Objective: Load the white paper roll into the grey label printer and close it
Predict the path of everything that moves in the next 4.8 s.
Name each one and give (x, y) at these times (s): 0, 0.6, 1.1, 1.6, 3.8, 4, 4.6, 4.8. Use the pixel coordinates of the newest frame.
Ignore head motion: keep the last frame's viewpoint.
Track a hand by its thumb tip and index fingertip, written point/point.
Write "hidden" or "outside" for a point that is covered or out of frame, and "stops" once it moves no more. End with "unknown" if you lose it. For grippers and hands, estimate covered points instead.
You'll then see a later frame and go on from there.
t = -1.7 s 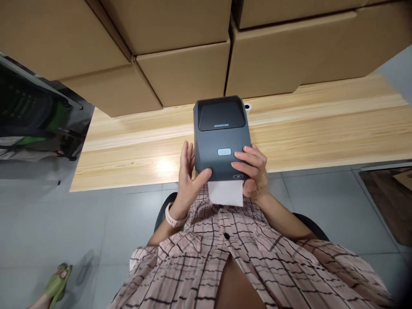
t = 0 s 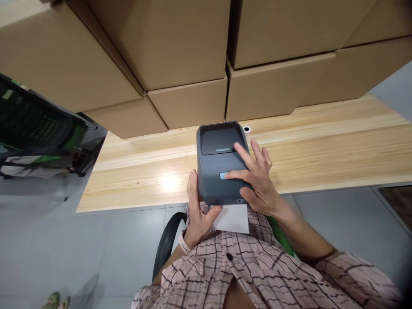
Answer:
grey label printer: (223, 162) (224, 163) (224, 163) (223, 144) (220, 132) stops
large white label roll: (220, 153) (220, 153) (220, 153) (220, 153) (271, 145) stops
small white paper roll: (247, 130) (247, 130) (247, 130) (247, 130) (247, 130) (247, 130) (298, 113) (243, 171)
right hand: (239, 187)/(225, 177) (261, 189)/(252, 164) (264, 187)/(251, 166) (277, 122)/(251, 93) (276, 127)/(266, 121) (260, 133)/(250, 124) (297, 119)/(269, 119) (253, 173)/(232, 171)

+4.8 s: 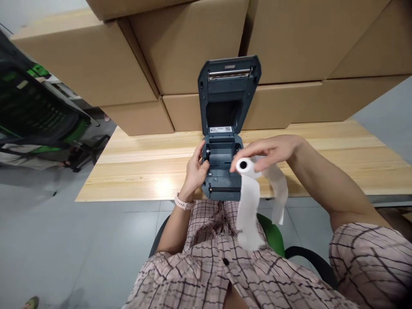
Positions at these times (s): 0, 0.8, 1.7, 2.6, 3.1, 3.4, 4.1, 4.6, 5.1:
small white paper roll: (245, 167) (222, 167) (223, 166) (222, 165) (223, 164) stops
left hand: (210, 161)/(207, 140) (210, 160)/(208, 142) (211, 160)/(208, 141) (212, 158)/(207, 141) (214, 158)/(208, 140) (214, 158)/(209, 140) (216, 159)/(209, 140) (216, 164)/(206, 145) (229, 196)/(200, 163)
right hand: (254, 169)/(235, 169) (223, 175)/(212, 157) (222, 180)/(214, 169) (226, 200)/(212, 191) (228, 202)/(215, 192) (228, 202)/(215, 192) (229, 204)/(217, 193) (239, 223)/(224, 190) (288, 34)/(241, 58)

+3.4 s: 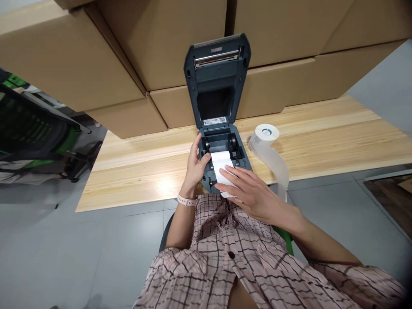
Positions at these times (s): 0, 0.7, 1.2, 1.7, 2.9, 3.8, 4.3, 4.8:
grey label printer: (219, 127) (219, 127) (219, 127) (220, 126) (223, 154) (224, 156) (228, 153) (220, 127)
left hand: (211, 152)/(203, 134) (213, 152)/(204, 133) (213, 157)/(201, 140) (230, 188)/(197, 158) (208, 197)/(214, 201) (191, 190)/(197, 186) (191, 172)/(188, 150) (213, 157)/(202, 140)
right hand: (229, 194)/(216, 186) (231, 196)/(218, 187) (243, 214)/(224, 183) (274, 6)/(227, 41) (244, 167)/(227, 159) (233, 170)/(225, 168) (256, 179)/(253, 132) (246, 22)/(239, 8)

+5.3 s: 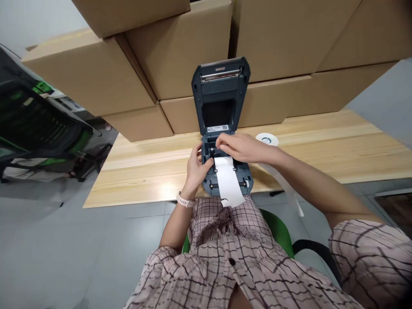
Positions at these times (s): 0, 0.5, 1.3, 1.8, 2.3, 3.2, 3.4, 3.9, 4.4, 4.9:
large white label roll: (267, 141) (267, 141) (267, 141) (265, 143) (245, 142) (217, 156) (218, 153) stops
small white paper roll: (223, 161) (230, 163) (245, 131) stops
right hand: (220, 148)/(217, 149) (232, 168)/(215, 162) (244, 135)/(238, 125) (268, 158)/(256, 142) (249, 161)/(232, 141) (219, 165)/(209, 149) (228, 178)/(214, 169) (229, 209)/(219, 175) (224, 208)/(222, 180) (215, 204)/(212, 180)

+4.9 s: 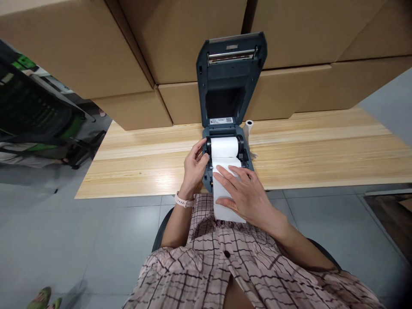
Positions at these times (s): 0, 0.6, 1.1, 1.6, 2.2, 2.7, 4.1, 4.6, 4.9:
grey label printer: (227, 125) (227, 125) (226, 127) (229, 154) (228, 154) stops
left hand: (208, 154)/(208, 139) (218, 174)/(203, 152) (220, 189)/(195, 161) (206, 168)/(193, 145) (214, 174)/(201, 150) (242, 218)/(231, 228) (217, 183)/(200, 160) (200, 182)/(199, 165) unknown
right hand: (215, 201)/(213, 176) (222, 210)/(217, 189) (298, 25)/(246, 33) (263, 185)/(229, 163) (254, 182)/(235, 172) (254, 179)/(233, 172) (235, 166)/(249, 138) (261, 177)/(255, 160) (261, 180)/(255, 160)

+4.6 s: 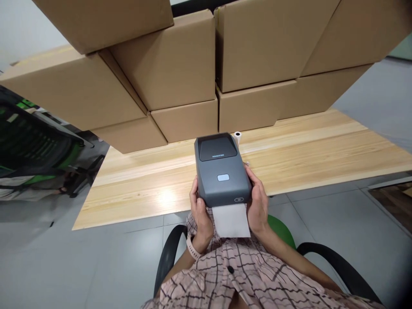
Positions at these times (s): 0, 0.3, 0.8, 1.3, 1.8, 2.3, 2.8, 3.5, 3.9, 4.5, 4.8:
grey label printer: (222, 169) (222, 169) (220, 153) (216, 142) stops
large white label roll: (217, 160) (217, 160) (217, 160) (217, 160) (216, 161) (268, 148) (262, 150) stops
small white paper roll: (237, 136) (237, 136) (237, 136) (237, 136) (237, 136) (237, 136) (237, 136) (273, 123) (217, 172) stops
right hand: (254, 185)/(246, 169) (255, 188)/(246, 169) (245, 127)/(238, 100) (223, 118)/(217, 111) (212, 173)/(205, 155) (270, 165)/(244, 137) (263, 140)/(256, 134) (267, 122)/(248, 127) (213, 175)/(202, 172) (220, 190)/(207, 178) (219, 200)/(210, 184)

